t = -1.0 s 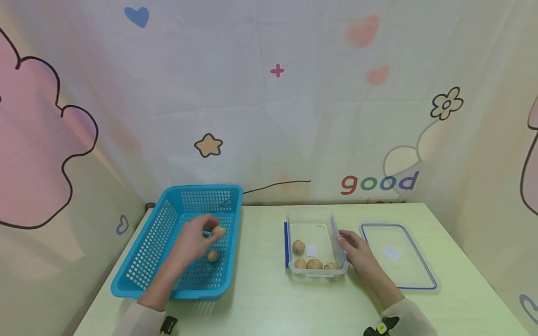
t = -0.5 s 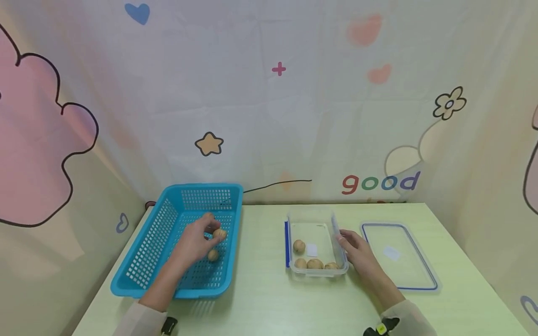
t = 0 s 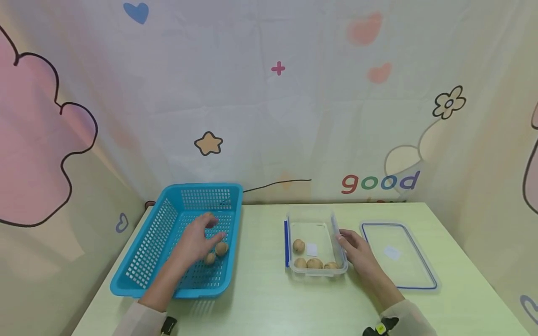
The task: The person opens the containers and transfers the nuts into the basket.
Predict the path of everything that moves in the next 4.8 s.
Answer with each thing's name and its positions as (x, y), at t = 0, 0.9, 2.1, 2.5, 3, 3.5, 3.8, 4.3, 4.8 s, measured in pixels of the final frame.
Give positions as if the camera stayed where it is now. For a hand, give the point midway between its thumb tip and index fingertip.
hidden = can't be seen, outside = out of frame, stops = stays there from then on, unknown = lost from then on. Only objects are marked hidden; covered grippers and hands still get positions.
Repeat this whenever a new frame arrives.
brown walnut: (314, 265) (314, 265) (314, 265) (314, 265) (316, 264) (316, 264) (320, 254) (319, 238) (262, 221)
left hand: (228, 222) (293, 225) (320, 237) (324, 242) (321, 256) (321, 256) (325, 246) (323, 234) (269, 218)

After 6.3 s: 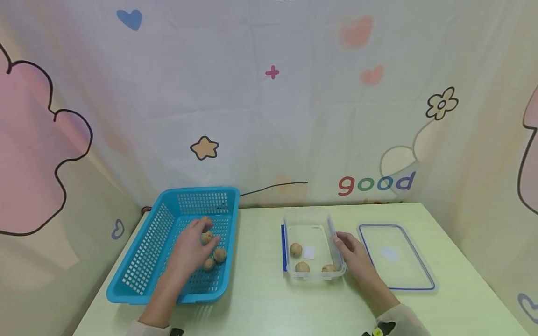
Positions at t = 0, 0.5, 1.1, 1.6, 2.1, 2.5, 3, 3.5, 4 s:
brown walnut: (206, 238) (197, 228) stops
brown walnut: (296, 250) (296, 250) hidden hidden hidden hidden (305, 246) (304, 248) (270, 241)
left hand: (224, 226) (270, 222) (313, 236) (306, 238) (302, 241) (301, 242) (307, 237) (310, 245) (278, 237)

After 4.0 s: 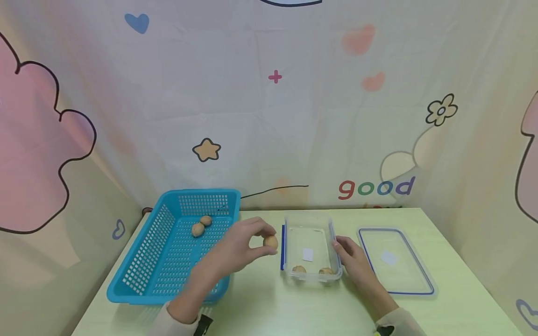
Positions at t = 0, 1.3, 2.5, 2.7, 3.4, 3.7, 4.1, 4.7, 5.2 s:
brown walnut: (271, 243) (213, 240) (199, 243) stops
left hand: (279, 239) (223, 231) (243, 229) (259, 229) (307, 239) (311, 245) (312, 258) (306, 262) (305, 266)

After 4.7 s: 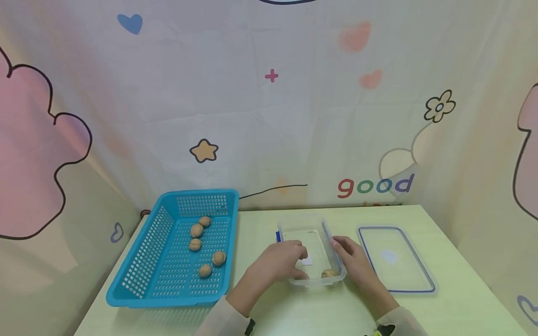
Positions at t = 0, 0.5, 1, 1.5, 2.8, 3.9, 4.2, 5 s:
brown walnut: hidden (303, 276) (305, 274) (307, 271) (237, 234) (214, 238) (214, 238) (219, 230)
left hand: (306, 262) (304, 265) (306, 263) (309, 261) (247, 231) (225, 232) (225, 231) (257, 225)

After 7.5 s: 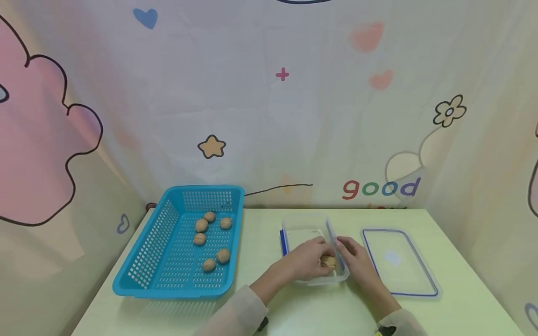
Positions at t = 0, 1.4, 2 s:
brown walnut: (329, 262) (223, 232) hidden
left hand: (331, 258) (234, 228) unknown

